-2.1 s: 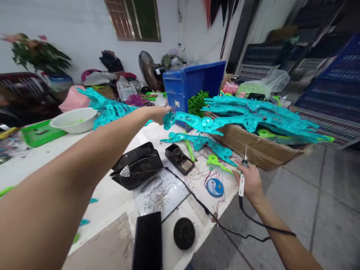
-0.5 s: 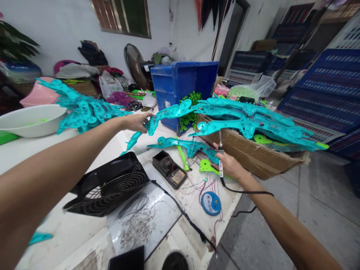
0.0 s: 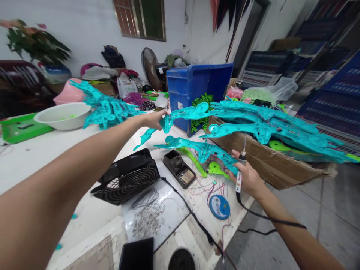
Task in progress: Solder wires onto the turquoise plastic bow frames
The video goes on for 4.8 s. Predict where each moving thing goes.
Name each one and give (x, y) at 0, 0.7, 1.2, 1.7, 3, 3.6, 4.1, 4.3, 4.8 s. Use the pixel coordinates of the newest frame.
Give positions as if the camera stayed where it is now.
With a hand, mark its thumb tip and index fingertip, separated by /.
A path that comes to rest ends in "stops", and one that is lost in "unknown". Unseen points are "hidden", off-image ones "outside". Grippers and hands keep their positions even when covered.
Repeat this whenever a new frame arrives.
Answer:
turquoise plastic bow frame: (167, 122) (132, 65) hidden hidden hidden outside hidden hidden outside
white-handled soldering iron: (240, 173) (240, 178) hidden hidden hidden hidden hidden hidden outside
left hand: (161, 130)/(168, 114) (131, 87)/(125, 54) unknown

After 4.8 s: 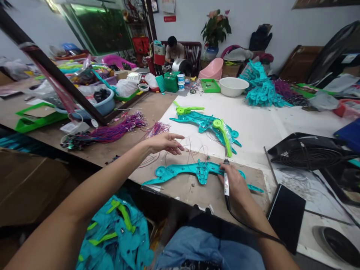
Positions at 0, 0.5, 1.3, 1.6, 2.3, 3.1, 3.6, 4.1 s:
white-handled soldering iron: (226, 177) (231, 180) (236, 184) (235, 186) (245, 188) (245, 191) (243, 194) (242, 193)
thin red and blue wires: (190, 150) (199, 152) (193, 147) (193, 147) (193, 147) (193, 147) (205, 152) (208, 155)
left hand: (181, 145)/(185, 138) (194, 146)/(197, 140) (163, 139)/(166, 142) (155, 149)/(159, 145) (165, 150)/(165, 151) (195, 158)/(197, 151) (207, 150)/(215, 149) (214, 154)/(212, 155)
right hand: (221, 173)/(220, 169) (225, 175)/(224, 169) (229, 179)/(230, 174) (229, 180)/(229, 176) (235, 181)/(237, 176) (236, 185)/(239, 179) stops

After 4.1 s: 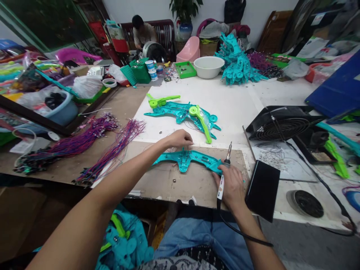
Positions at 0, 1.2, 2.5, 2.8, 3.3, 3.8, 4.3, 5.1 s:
turquoise plastic bow frame: (184, 159) (185, 162) (184, 164) (184, 164) (184, 163) (178, 164) (175, 170) (175, 169)
white-handled soldering iron: (223, 178) (238, 171) (238, 169) (229, 170) (221, 172) (210, 183) (223, 187) (215, 169)
thin red and blue wires: (191, 146) (214, 155) (196, 150) (188, 149) (180, 147) (178, 143) (192, 153) (200, 157)
left hand: (192, 145)/(191, 146) (216, 168)/(217, 150) (158, 138)/(156, 145) (155, 143)/(155, 144) (151, 153)/(149, 153) (153, 143)/(156, 138) (177, 145)/(178, 145) (199, 169)/(202, 163)
right hand: (217, 172)/(218, 167) (220, 164)/(228, 159) (222, 162)/(229, 156) (217, 165)/(220, 160) (206, 172)/(212, 163) (201, 179)/(203, 170) (210, 178)/(211, 176) (200, 163)/(204, 158)

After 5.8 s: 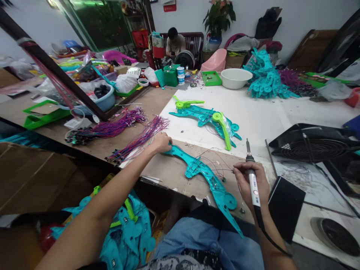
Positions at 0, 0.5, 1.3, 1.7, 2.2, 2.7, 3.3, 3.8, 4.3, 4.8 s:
white-handled soldering iron: (253, 178) (244, 177) (256, 174) (250, 182) (258, 191) (255, 193) (246, 189) (242, 194) (243, 192) (248, 190)
thin red and blue wires: (207, 155) (205, 152) (218, 155) (225, 162) (229, 167) (217, 161) (219, 161) (224, 172) (224, 171) (227, 170)
left hand: (170, 147)/(172, 144) (171, 141)/(173, 141) (200, 147)/(197, 148) (231, 171)/(228, 169) (229, 164)/(221, 168) (203, 146)/(203, 141) (214, 143)/(211, 142) (221, 178)/(218, 180) (227, 177)/(220, 179) (228, 175)/(220, 177)
right hand: (234, 169)/(242, 165) (229, 168)/(235, 164) (245, 168)/(247, 163) (231, 169)/(239, 166) (238, 174)/(249, 173) (238, 178)/(246, 176) (232, 182)/(236, 177) (228, 183)/(233, 178) (229, 182)/(234, 177) (232, 179)/(236, 175)

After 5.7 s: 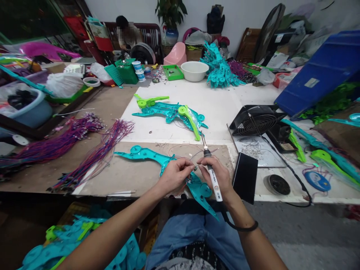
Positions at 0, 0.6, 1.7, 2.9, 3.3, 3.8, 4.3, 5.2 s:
white-handled soldering iron: (211, 173) (205, 171) hidden (217, 185) (213, 185) (291, 206) (221, 187) (214, 192)
round black flux tin: (278, 184) (278, 184) (278, 184) (208, 169) (205, 170) (280, 185) (277, 183) (277, 183)
thin red and blue wires: (196, 160) (195, 159) (202, 151) (201, 152) (201, 152) (202, 151) (203, 151) (194, 150)
left hand: (196, 166)/(195, 170) (194, 164)/(196, 168) (193, 160)/(192, 163) (197, 167)/(196, 170) (196, 165)/(196, 168) (197, 158)/(194, 161) (197, 156)/(195, 159) (189, 176)/(191, 179)

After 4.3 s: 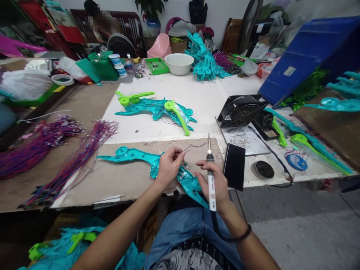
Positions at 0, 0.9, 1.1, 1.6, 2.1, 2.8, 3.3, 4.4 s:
white-handled soldering iron: (211, 180) (205, 185) (205, 182) (203, 169) (199, 167) (201, 167) stops
thin red and blue wires: (193, 146) (184, 146) stops
left hand: (186, 152)/(184, 155) (179, 173)/(182, 175) (178, 168)/(180, 169) (176, 164)/(177, 166) (179, 162)/(181, 164) (182, 163)/(182, 166) stops
right hand: (200, 173)/(204, 168) (193, 176)/(196, 173) (195, 174)/(196, 172) (192, 165)/(192, 161) (188, 164)/(190, 158) (190, 163)/(192, 158) stops

